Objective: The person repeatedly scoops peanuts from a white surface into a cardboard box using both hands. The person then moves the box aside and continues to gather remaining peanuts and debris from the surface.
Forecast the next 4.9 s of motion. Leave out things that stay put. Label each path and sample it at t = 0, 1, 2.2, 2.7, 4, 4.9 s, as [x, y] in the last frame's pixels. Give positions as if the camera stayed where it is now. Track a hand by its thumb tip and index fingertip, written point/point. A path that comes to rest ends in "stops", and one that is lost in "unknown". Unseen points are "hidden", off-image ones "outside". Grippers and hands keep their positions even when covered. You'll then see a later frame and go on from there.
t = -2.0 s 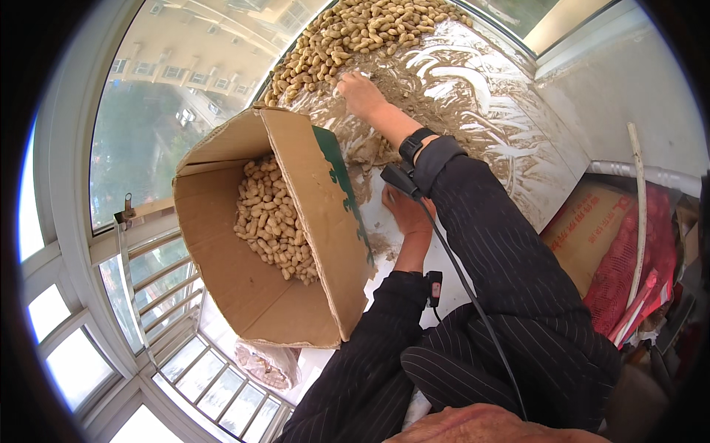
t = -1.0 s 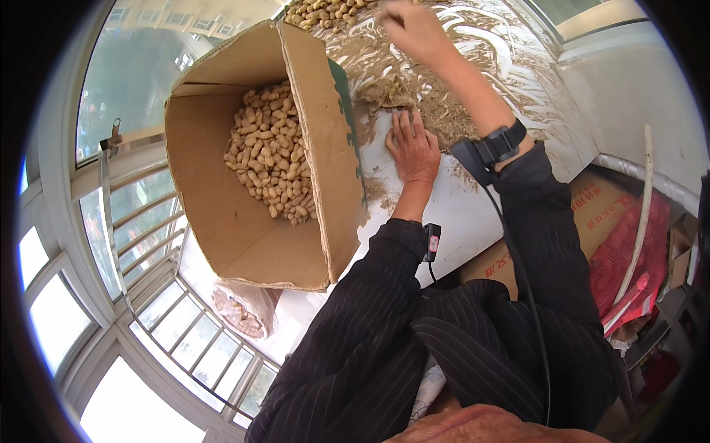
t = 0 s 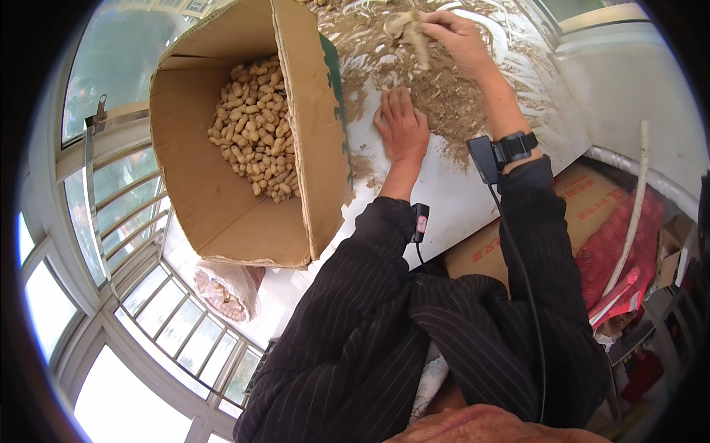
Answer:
muddy crumpled rag: [410, 30] hidden [531, 49] stops
handful of peanuts: hidden outside outside outside [225, 42] hidden
handful of peanuts: hidden hidden hidden hidden [381, 35] [419, 21]
left hand: [415, 111]/[403, 90] [412, 107]/[403, 86] [427, 77]/[402, 53] outside [186, 45]/[183, 47] [430, 44]/[387, 13]
right hand: [427, 28]/[420, 25] outside outside outside [193, 20]/[190, 28] [435, 29]/[436, 13]

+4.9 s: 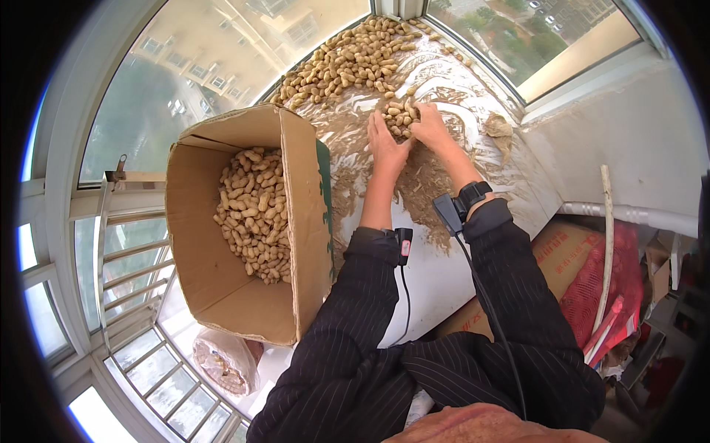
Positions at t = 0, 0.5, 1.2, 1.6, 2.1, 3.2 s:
handful of peanuts: [401, 117] [391, 111] [392, 99] [238, 184] hidden hidden
left hand: [410, 138]/[373, 110] [409, 126]/[379, 103] [416, 97]/[388, 74] [258, 160]/[207, 155] [346, 158]/[329, 133] [374, 215]/[378, 214]
right hand: [414, 122]/[415, 105] [391, 101]/[390, 97] [388, 74]/[378, 77] [212, 148]/[213, 135] [422, 131]/[423, 125] [378, 144]/[375, 136]

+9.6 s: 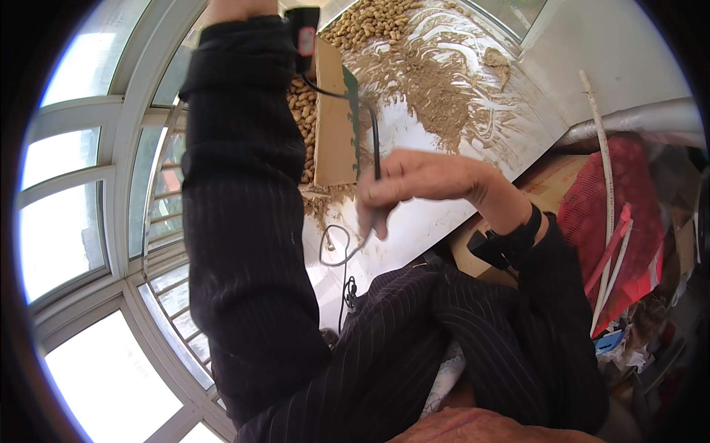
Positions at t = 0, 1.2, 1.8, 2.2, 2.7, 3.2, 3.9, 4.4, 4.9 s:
handful of peanuts: hidden [377, 19] [377, 25] [377, 15] [385, 6] [284, 26] hidden hidden hidden
right hand: [369, 195]/[373, 224] [439, 4]/outside [378, 5]/outside [376, 7]/[378, 5] outside [273, 8]/[272, 16] [405, 8]/[408, 6] [393, 29]/[391, 28] [396, 20]/[387, 21]

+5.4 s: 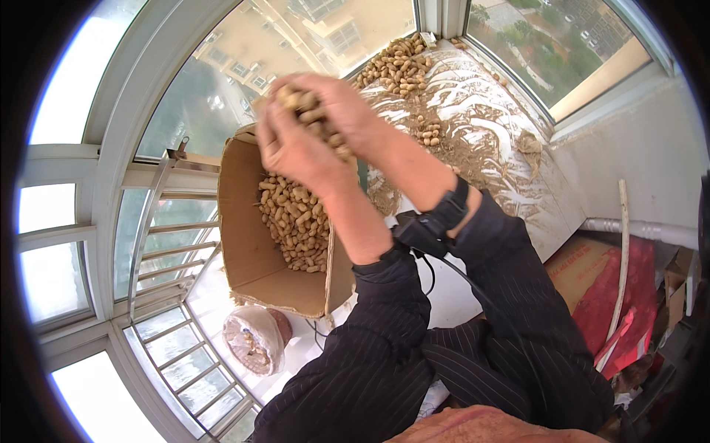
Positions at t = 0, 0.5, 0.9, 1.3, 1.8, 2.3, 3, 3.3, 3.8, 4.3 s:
handful of peanuts: [428, 134] [428, 134] [428, 128] [428, 128] [431, 123] [312, 116] hidden hidden hidden hidden
a few peanuts: [452, 170] [452, 170] [452, 170] [452, 170] [452, 170] [449, 169] [446, 167] [457, 166] [464, 160] [422, 129]
left hand: [279, 105]/[281, 93] [398, 115]/[378, 88] [428, 150]/[409, 113] [428, 141]/[420, 121] [436, 134]/[426, 119] [327, 122]/[296, 104] [413, 144]/[411, 129] [427, 141]/[426, 131] [430, 142]/[424, 144] [415, 175]/[404, 166]
right hand: [299, 83]/[284, 98] [425, 91]/[422, 79] [438, 142]/[435, 115] [430, 139]/[426, 120] [433, 132]/[429, 118] [336, 125]/[298, 105] [448, 171]/[442, 160] [455, 171]/[450, 163] [463, 151]/[457, 148] [411, 117]/[403, 112]

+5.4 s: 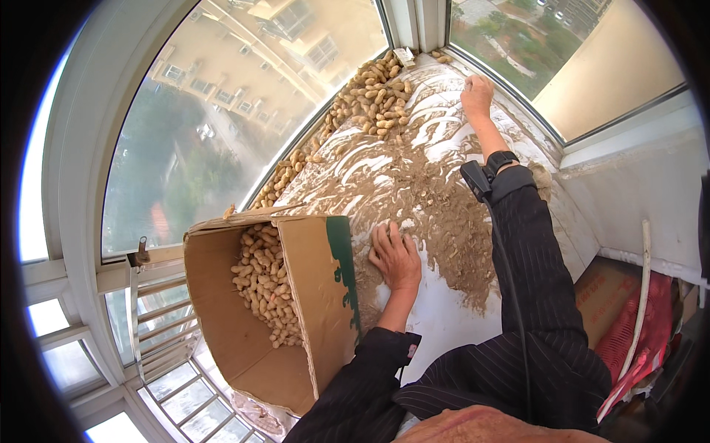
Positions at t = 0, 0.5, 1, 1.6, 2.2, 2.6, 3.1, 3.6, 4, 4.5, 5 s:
small flat white piece: [404, 56] [404, 56] [404, 56] [404, 56] [404, 56] [404, 56] [412, 58] outside hidden hidden hidden
a few peanuts: [440, 56] [435, 56] [429, 55] [354, 103] [200, 260] hidden hidden hidden hidden hidden hidden
left hand: [406, 237]/[391, 223] [409, 241]/[394, 226] [409, 241]/[394, 225] [414, 234]/[399, 219] [423, 234]/[408, 220] [410, 238]/[395, 223] stops
right hand: [466, 84]/[464, 78] [425, 64]/[433, 49] [426, 61]/[430, 53] [432, 94]/[436, 92] [213, 283]/[219, 261] [371, 79]/[377, 64] [411, 73]/[413, 63] outside unknown

